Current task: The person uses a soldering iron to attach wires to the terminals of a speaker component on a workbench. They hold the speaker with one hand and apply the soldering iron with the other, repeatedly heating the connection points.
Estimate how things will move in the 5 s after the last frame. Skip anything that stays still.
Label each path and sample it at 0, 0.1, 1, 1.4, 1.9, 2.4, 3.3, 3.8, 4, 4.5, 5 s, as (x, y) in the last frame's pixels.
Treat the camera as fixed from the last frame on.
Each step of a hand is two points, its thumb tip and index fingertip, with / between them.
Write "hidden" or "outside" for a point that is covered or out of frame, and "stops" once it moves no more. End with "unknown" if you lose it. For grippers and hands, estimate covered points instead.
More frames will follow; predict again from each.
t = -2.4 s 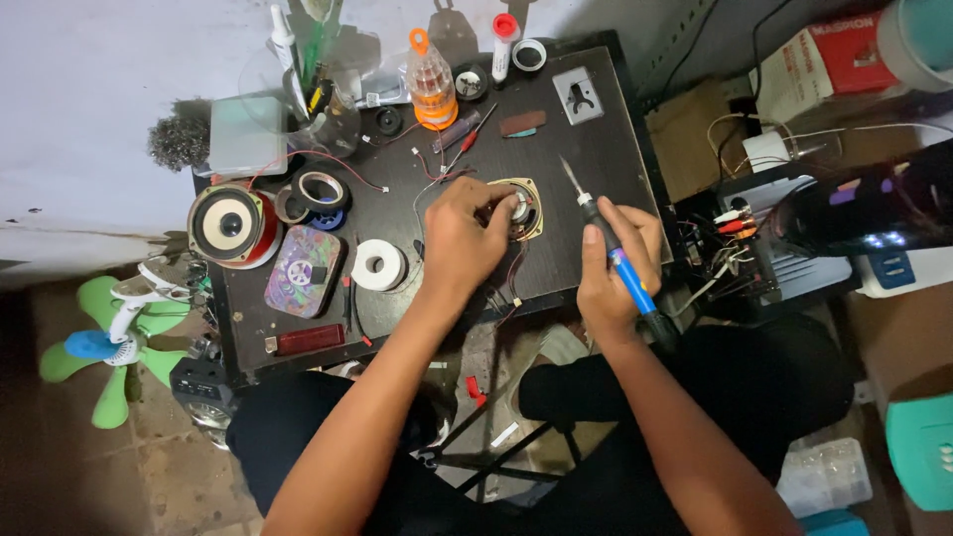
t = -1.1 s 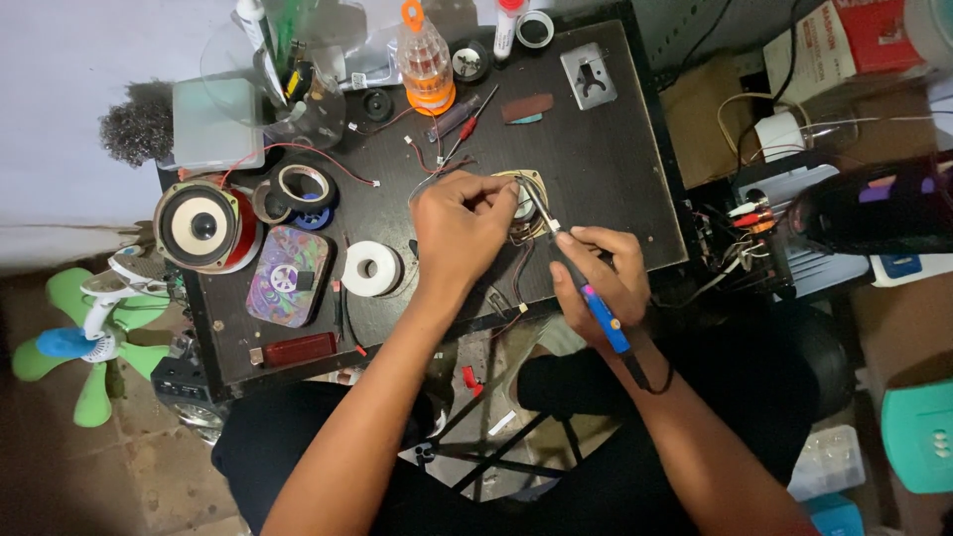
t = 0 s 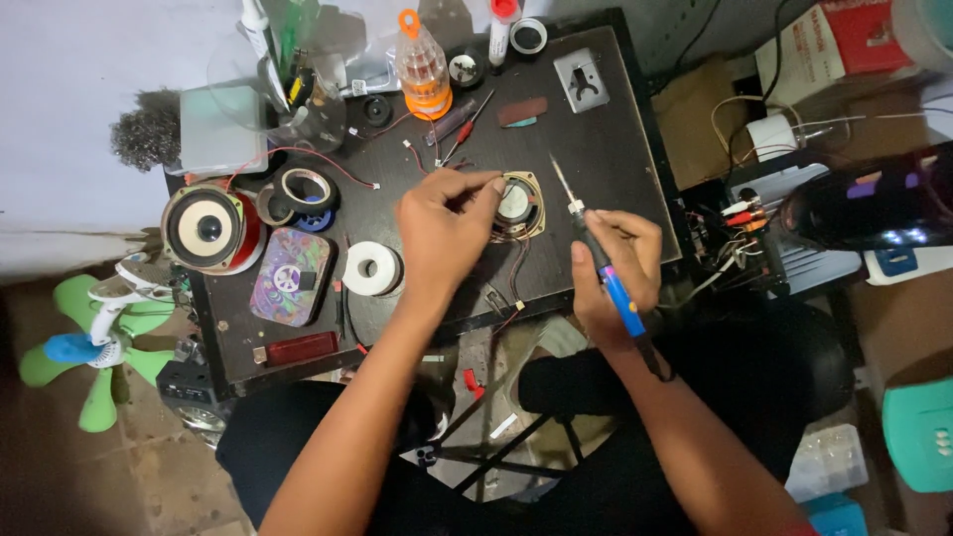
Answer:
blue and black soldering iron: (603, 265) (617, 247) (633, 279) (618, 293) (606, 313) stops
short thin wire piece: (505, 177) (500, 172) (481, 209) (475, 207) stops
left hand: (492, 185)/(496, 174) (490, 180)/(493, 168) (479, 228)/(469, 213) (465, 228)/(464, 210) (465, 228)/(464, 211) (457, 222)/(454, 205) (461, 223)/(454, 207) (463, 225)/(466, 211) stops
right hand: (576, 240)/(587, 214) (592, 234)/(604, 201) (600, 279)/(626, 230) (586, 288)/(606, 244) (565, 304)/(586, 265) (562, 306)/(578, 269) (565, 306)/(582, 268) (566, 303)/(585, 264) (562, 304)/(579, 267) (560, 302)/(576, 265) (566, 305)/(585, 267)

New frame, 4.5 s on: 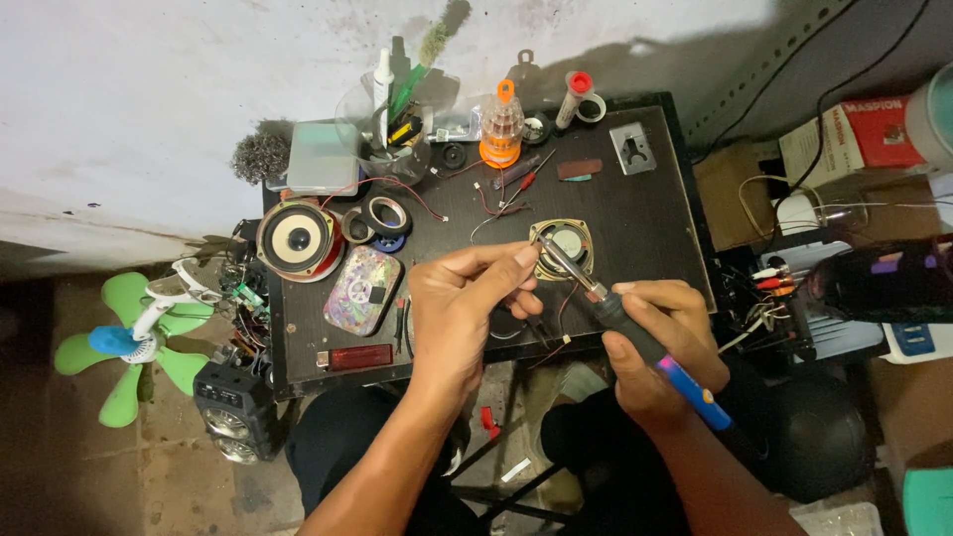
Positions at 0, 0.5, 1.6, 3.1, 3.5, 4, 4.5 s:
blue and black soldering iron: (646, 344) (650, 345) (647, 344) (687, 296) (677, 300) (703, 265) (712, 256)
short thin wire piece: (538, 241) (538, 243) (538, 239) (544, 235) (544, 233) (557, 235) (565, 244)
left hand: (533, 256)/(532, 244) (532, 254)/(530, 243) (532, 253)/(527, 241) (541, 252)/(532, 239) (541, 251)/(533, 237) (549, 246)/(543, 234) (561, 251)/(552, 238)
right hand: (607, 330)/(624, 298) (613, 333)/(633, 301) (610, 333)/(628, 302) (672, 291)/(667, 255) (655, 294)/(650, 257) (697, 263)/(693, 230) (704, 251)/(699, 219)

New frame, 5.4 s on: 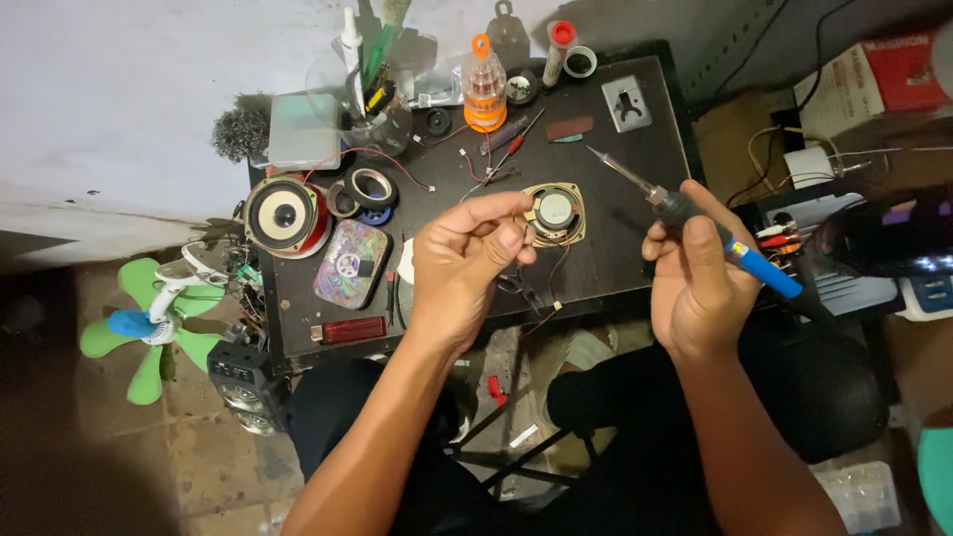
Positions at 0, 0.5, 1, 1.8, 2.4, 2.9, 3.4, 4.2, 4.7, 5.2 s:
blue and black soldering iron: (706, 229) (709, 228) (717, 199) (701, 219) (652, 301) (633, 306) (632, 304) (618, 312) stops
short thin wire piece: (530, 217) (535, 215) (560, 211) (567, 208) stops
left hand: (519, 228)/(521, 197) (529, 220)/(514, 191) (552, 216)/(532, 183) (558, 209)/(541, 160) stops
right hand: (694, 225)/(691, 187) (697, 219)/(694, 182) (725, 180)/(686, 180) (685, 206)/(665, 199) (619, 279)/(636, 253) (606, 284)/(622, 256) (604, 283)/(618, 255) (595, 287)/(603, 264) stops

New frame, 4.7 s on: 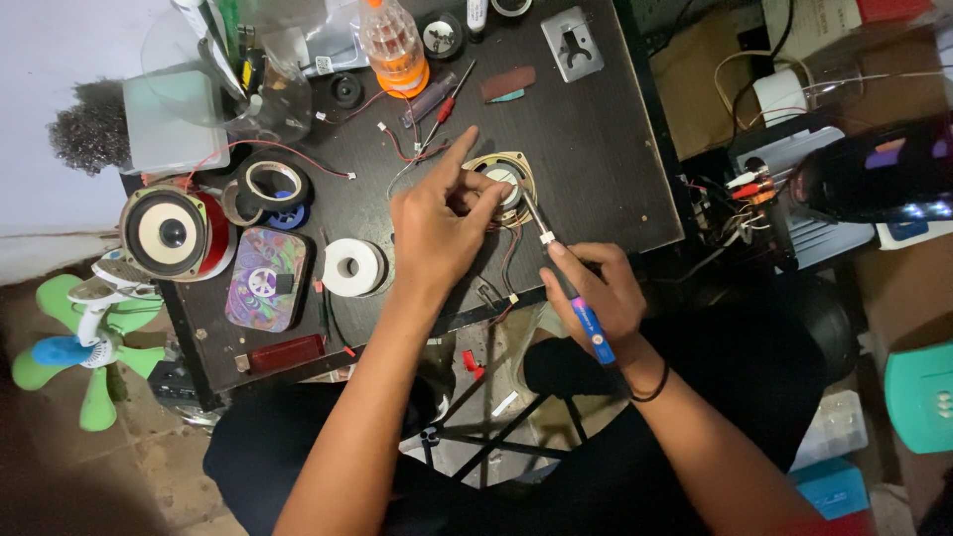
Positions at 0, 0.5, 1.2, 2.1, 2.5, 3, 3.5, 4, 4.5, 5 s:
left hand: (502, 187)/(473, 129) (501, 187)/(473, 129) (503, 188)/(475, 130) (504, 202)/(492, 141) (501, 192)/(482, 135) stops
right hand: (545, 269)/(549, 245) (545, 268)/(548, 247) (551, 267)/(557, 243) (553, 262)/(561, 237) (557, 260)/(566, 236) (552, 262)/(562, 236) (548, 267)/(555, 244) stops

